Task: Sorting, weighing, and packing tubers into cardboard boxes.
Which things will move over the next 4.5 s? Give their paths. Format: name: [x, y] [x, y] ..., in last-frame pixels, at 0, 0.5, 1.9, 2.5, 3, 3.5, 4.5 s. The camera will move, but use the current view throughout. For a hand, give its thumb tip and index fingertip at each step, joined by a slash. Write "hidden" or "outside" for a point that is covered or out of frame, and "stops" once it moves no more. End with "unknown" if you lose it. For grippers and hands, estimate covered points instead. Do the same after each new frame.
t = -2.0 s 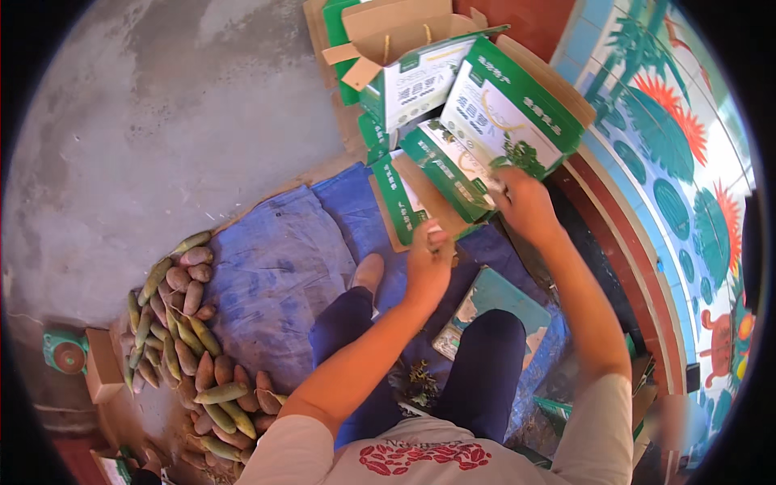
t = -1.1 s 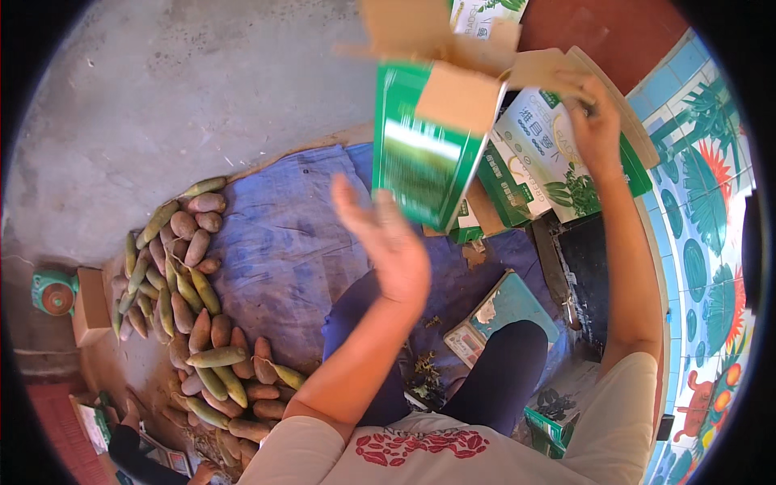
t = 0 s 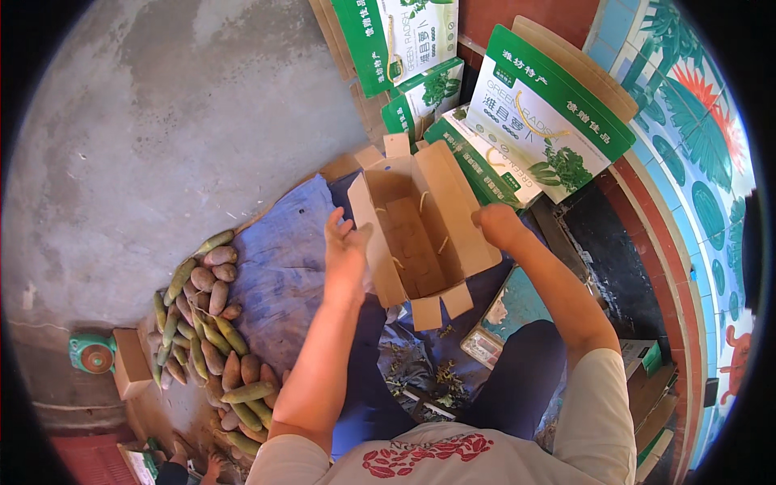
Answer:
small white-green box with tabs: [418, 230] [418, 254] stops
large empty green radish box: [398, 39] [398, 39] [380, 170] [414, 192] [357, 211] [274, 199] [258, 215]
medium green radish box: [424, 99] [424, 99] [424, 99] [424, 99] [424, 99] [424, 99] [379, 83]
left hand: [372, 227]/[344, 214] [413, 263]/[393, 236] [313, 212]/[313, 202] [362, 225]/[333, 194] [315, 243]/[323, 231] [234, 265]/[233, 256] [223, 280]/[216, 275]
right hand: [484, 226]/[482, 225] [397, 79]/[382, 65] [469, 115]/[477, 107] [389, 258]/[398, 247] [431, 223]/[423, 204] [430, 123]/[425, 112] [419, 43]/[422, 36]

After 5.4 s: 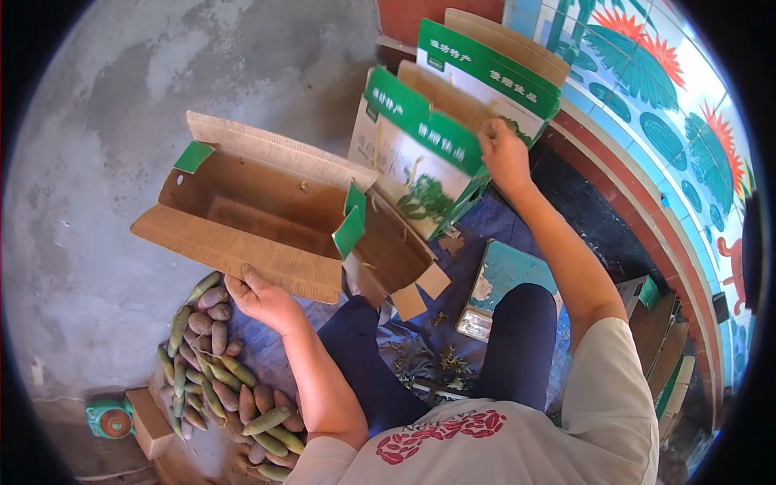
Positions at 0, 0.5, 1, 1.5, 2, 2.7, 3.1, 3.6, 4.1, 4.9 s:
large empty green radish box: [261, 206] [260, 210] [409, 221] [591, 227] [557, 283] [548, 272] [546, 261] [544, 258] [542, 255] [549, 263]
medium green radish box: [418, 152] [421, 176] [402, 199] [386, 217] stops
left hand: [245, 268]/[237, 258] [212, 311]/[205, 292] [315, 419]/[286, 352] [621, 305]/[622, 296] [578, 349]/[585, 333] [445, 314]/[454, 306] [354, 348]/[363, 334] [307, 328]/[311, 319] [349, 306]/[353, 299] [350, 320]/[346, 311]
right hand: [482, 136]/[492, 132] [491, 195]/[491, 178] [650, 349]/[621, 270] [692, 298]/[694, 274] [625, 289]/[622, 277] [598, 297]/[608, 273] [576, 312]/[581, 297] [585, 306]/[579, 297] [583, 296]/[581, 289] [566, 290]/[560, 275]

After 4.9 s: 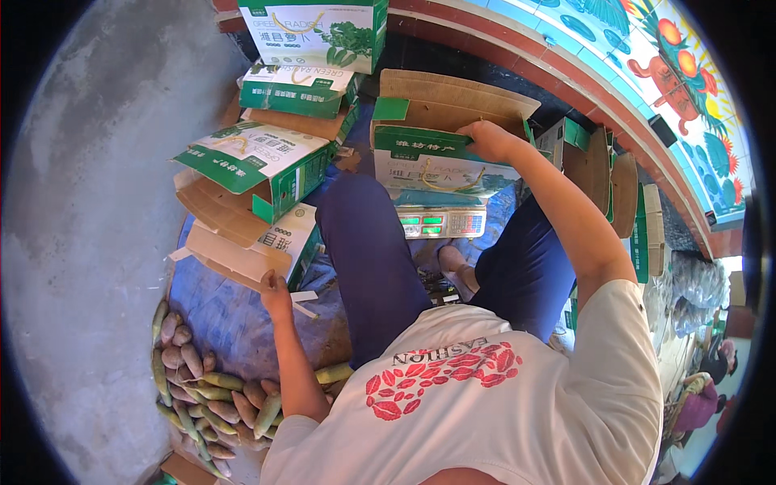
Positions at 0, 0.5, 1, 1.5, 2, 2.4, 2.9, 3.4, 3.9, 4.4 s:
green box filled with tubers: [607, 310] [607, 310] [607, 310] [607, 310] [607, 310] [607, 310] [607, 310] [589, 330] [591, 330] [568, 348]
left hand: [281, 278]/[274, 272] [269, 290]/[260, 285] [268, 279]/[256, 271] [287, 256]/[276, 254] [294, 286]/[282, 279] [292, 303]/[278, 299] [289, 298]/[276, 295] [279, 299]/[273, 296] [274, 279]/[273, 278] [267, 282]/[265, 282]
right hand: [470, 150]/[458, 140] [468, 163]/[454, 159] [504, 163]/[503, 145] [544, 260]/[545, 256] [514, 275]/[515, 270] [527, 276]/[524, 269] [538, 313]/[537, 307] [527, 332]/[526, 328] [628, 330]/[642, 321] [588, 388]/[594, 389]

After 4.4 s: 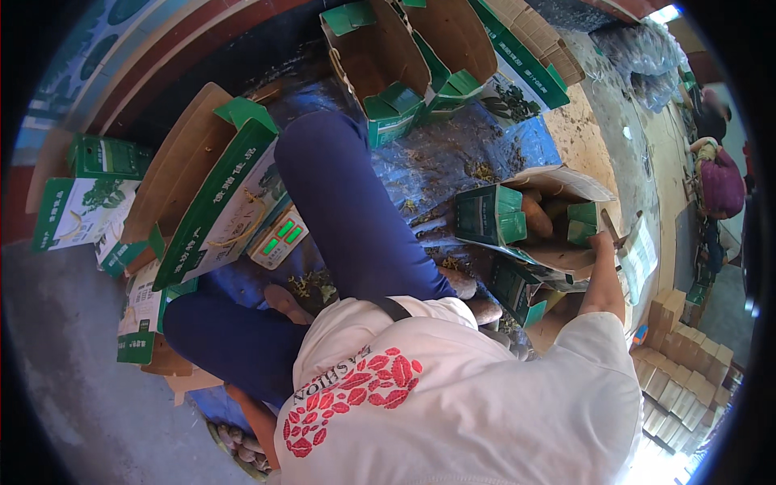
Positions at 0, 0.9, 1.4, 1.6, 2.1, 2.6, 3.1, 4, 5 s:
large empty green radish box: [209, 188] [209, 188] [209, 188] [209, 188] [209, 188] [209, 188] [209, 188] [208, 201] [226, 173]
green box filled with tubers: [536, 222] [531, 187] [554, 198] [562, 190] [551, 201] [570, 226] [574, 224] hidden hidden
left hand: [237, 367]/[238, 365] [245, 356]/[242, 354] [238, 365]/[233, 363] [233, 367]/[228, 365] [232, 354]/[226, 352] [247, 359]/[241, 359] [256, 365]/[249, 368] [258, 364]/[251, 375] [334, 406]/[330, 410]
right hand: [591, 244]/[600, 239] [606, 190]/[608, 190] [609, 173]/[614, 169] [519, 150]/[520, 144] [492, 202]/[493, 197] [534, 233]/[532, 230] [441, 135]/[437, 124] [230, 188]/[210, 181] [231, 158]/[222, 145]

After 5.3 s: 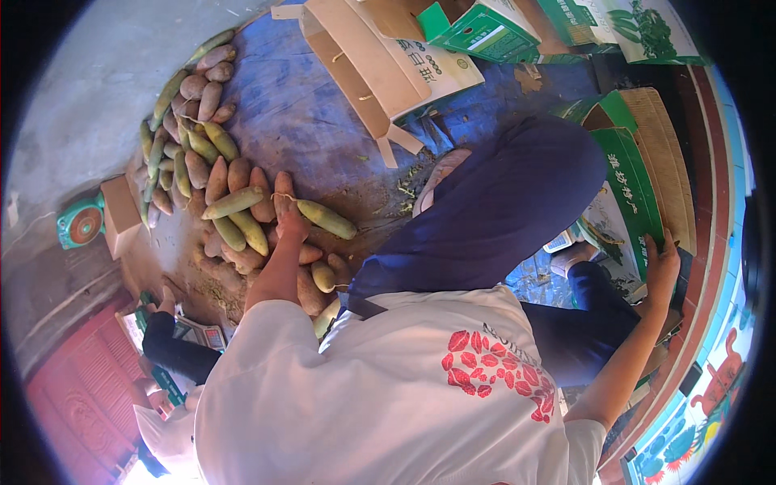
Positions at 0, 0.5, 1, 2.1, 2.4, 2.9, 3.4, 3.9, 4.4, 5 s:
yellow-green radish: [327, 219] [336, 224] [337, 232] [517, 5] [647, 71] [635, 157] hidden hidden hidden hidden
small yellow-green radish: [323, 276] [323, 276] [323, 276] [323, 276] [323, 276] [323, 276] [323, 276] [323, 276] [323, 276] [338, 268]
left hand: [305, 222]/[295, 205] [306, 218]/[305, 200] [309, 226]/[304, 216] outside unknown
right hand: [653, 237]/[663, 228] [657, 244]/[666, 235] [655, 238]/[669, 228] [645, 234]/[642, 224] [641, 236]/[638, 225] [640, 232]/[636, 224] [641, 233]/[642, 228] [646, 235]/[648, 231] [651, 237]/[655, 226] [657, 238]/[658, 230]

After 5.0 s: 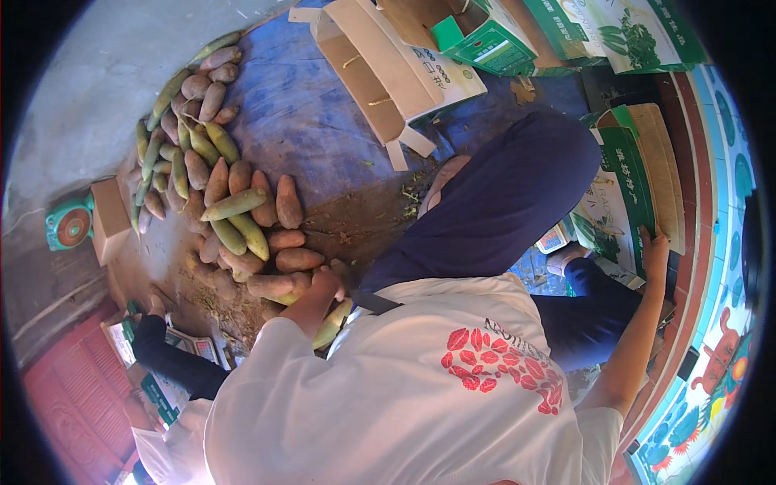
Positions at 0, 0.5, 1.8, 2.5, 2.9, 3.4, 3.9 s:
small yellow-green radish: [339, 274] [328, 234] hidden hidden hidden hidden hidden
long green radish: [235, 204] [235, 204] [235, 204] [237, 199] [271, 192] [382, 186] [382, 186]
reddish sweet potato: [289, 201] [289, 201] [289, 201] [289, 201] [289, 201] [295, 201] [330, 209]
left hand: [344, 292]/[337, 275] [319, 236]/[321, 219] [309, 176]/[306, 173] [246, 212]/[241, 193] [275, 220]/[261, 197] [310, 196]/[290, 182] [344, 205]/[318, 198]
right hand: [647, 229]/[648, 222] [646, 232]/[648, 222] [657, 232]/[667, 227] [672, 223]/[669, 218] [675, 224]/[668, 220] stops

